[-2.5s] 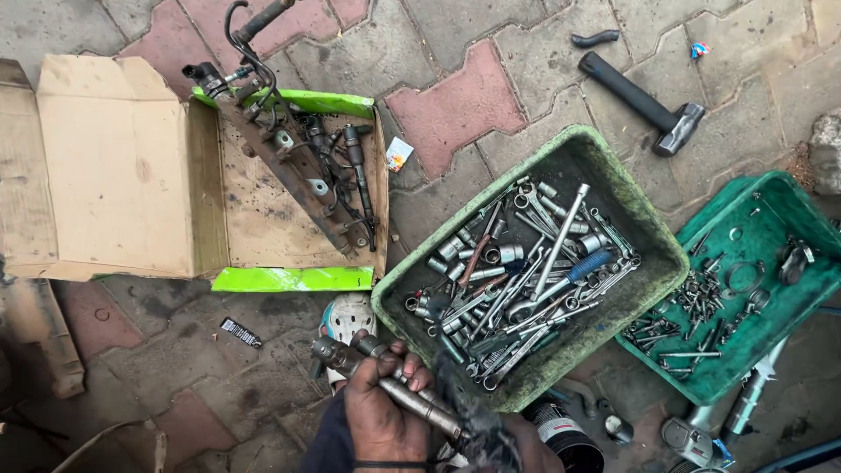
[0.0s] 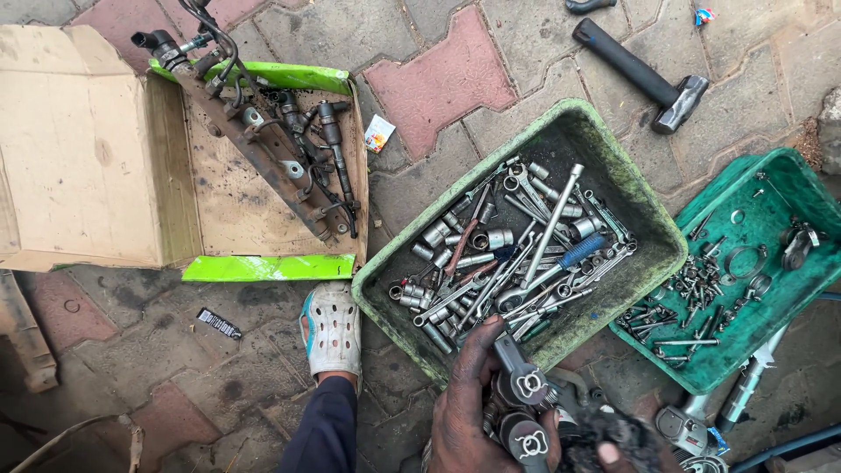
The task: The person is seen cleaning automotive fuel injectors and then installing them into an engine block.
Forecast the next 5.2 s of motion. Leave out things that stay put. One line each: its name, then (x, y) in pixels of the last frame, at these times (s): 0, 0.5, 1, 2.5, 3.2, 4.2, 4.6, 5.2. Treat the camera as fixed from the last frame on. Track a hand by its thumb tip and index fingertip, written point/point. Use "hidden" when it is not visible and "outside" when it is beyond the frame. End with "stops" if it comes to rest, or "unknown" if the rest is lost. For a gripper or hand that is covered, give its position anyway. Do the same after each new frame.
pair of fuel injectors: (523, 407) (504, 389) (505, 395) (509, 391) (537, 434) (531, 434) (534, 436) (514, 465)
dirty dark cleaning rag: (615, 438) (549, 437) (573, 425) hidden (556, 360) (670, 379) (643, 394) (598, 465)
left hand: (554, 410)/(492, 317) (526, 400)/(452, 320) (545, 405)/(460, 320) (518, 392)/(471, 328) (550, 414)/(488, 327) (563, 432)/(525, 328) (563, 434)/(540, 334) outside/(572, 385)
right hand: (603, 445)/(596, 413) (593, 459)/(584, 434) (576, 428)/(595, 406) outside/(825, 447) (578, 370)/(568, 341) (694, 354)/(653, 338) (678, 396)/(661, 377) outside/(563, 421)

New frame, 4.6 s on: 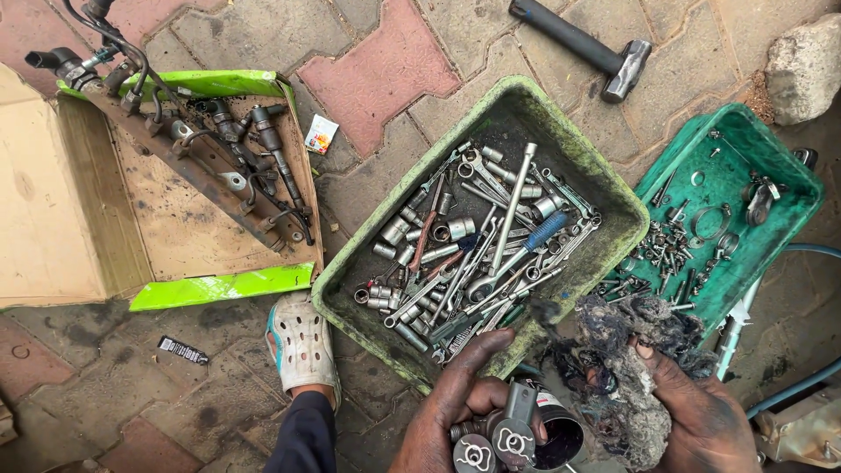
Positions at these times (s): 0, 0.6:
pair of fuel injectors: (497, 440) outside
dirty dark cleaning rag: (620, 374) (577, 457)
left hand: (521, 436)/(499, 329) outside/(533, 380)
right hand: (653, 372)/(637, 354) (566, 469)/(538, 416)

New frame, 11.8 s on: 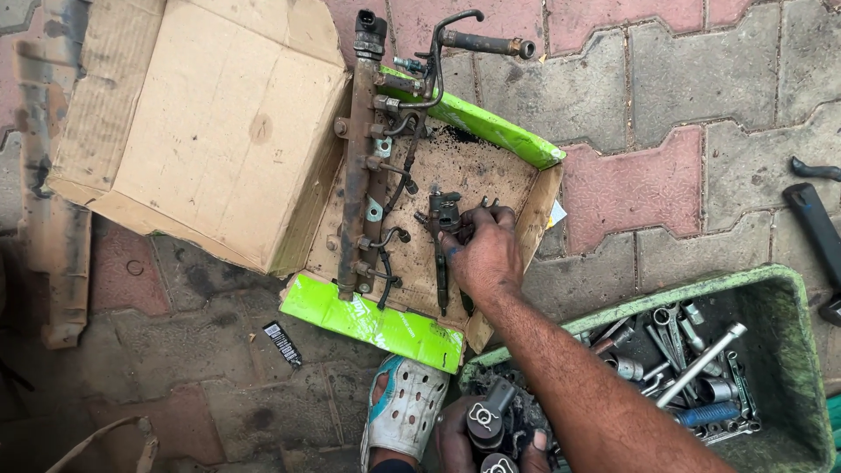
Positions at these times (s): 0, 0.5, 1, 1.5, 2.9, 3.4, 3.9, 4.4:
pair of fuel injectors: (490, 434) (524, 449) outside outside outside outside outside outside
dirty dark cleaning rag: (523, 414) (505, 384) (507, 401) (583, 417) outside outside outside outside
left hand: (539, 469)/(486, 432) (546, 450)/(506, 402) outside/(518, 427) (546, 471)/(512, 434) outside outside/(520, 471) outside outside
right hand: (445, 243)/(470, 228) (500, 301)/(505, 288) (539, 431)/(502, 414) (607, 422)/(584, 397) outside outside outside outside

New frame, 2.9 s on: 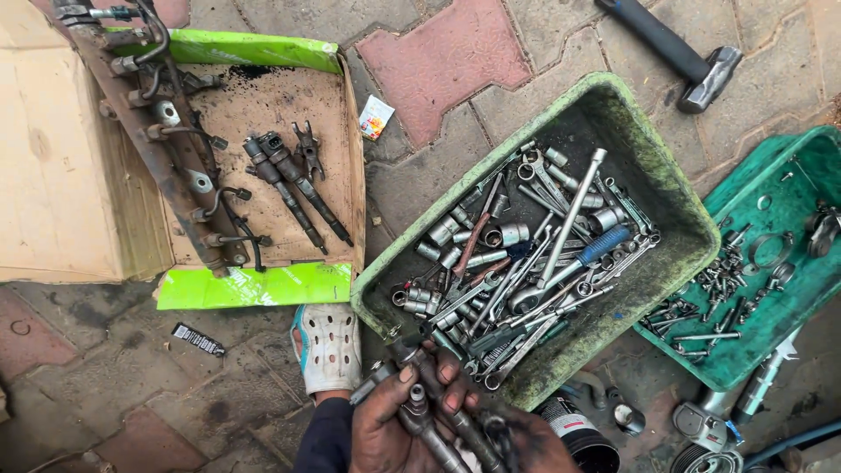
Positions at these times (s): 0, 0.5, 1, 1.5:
pair of fuel injectors: (434, 410) (420, 416) (470, 414) (493, 424)
dirty dark cleaning rag: (497, 440) (447, 467) outside outside
left hand: (392, 365)/(421, 337) (406, 381)/(419, 353) (461, 378)/(473, 357) (479, 378)/(488, 364)
right hand: (498, 454)/(488, 425) (466, 447)/(465, 430) outside/(547, 455) outside

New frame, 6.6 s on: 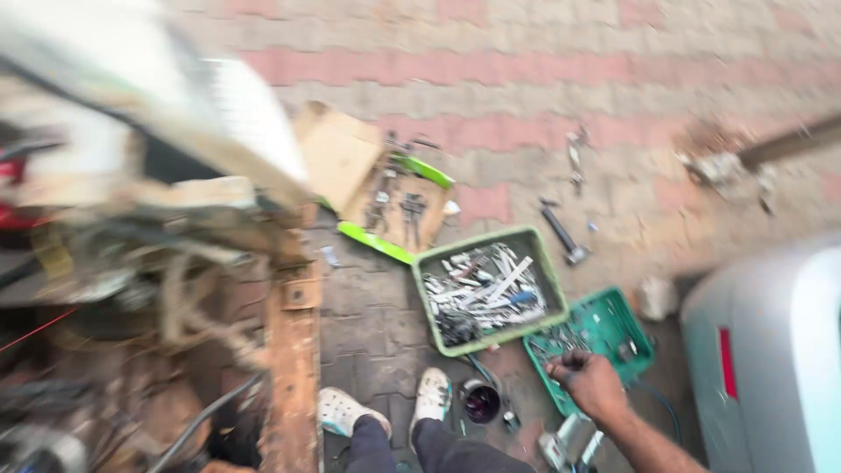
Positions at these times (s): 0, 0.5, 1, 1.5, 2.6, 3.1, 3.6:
pair of fuel injectors: hidden (449, 435) (485, 418) (473, 414) stops
right hand: (549, 367)/(553, 367) (530, 442)/(532, 442) (515, 414)/(514, 415) (508, 419)/(511, 420) outside (517, 471)/(522, 472) (528, 470)/(523, 462)

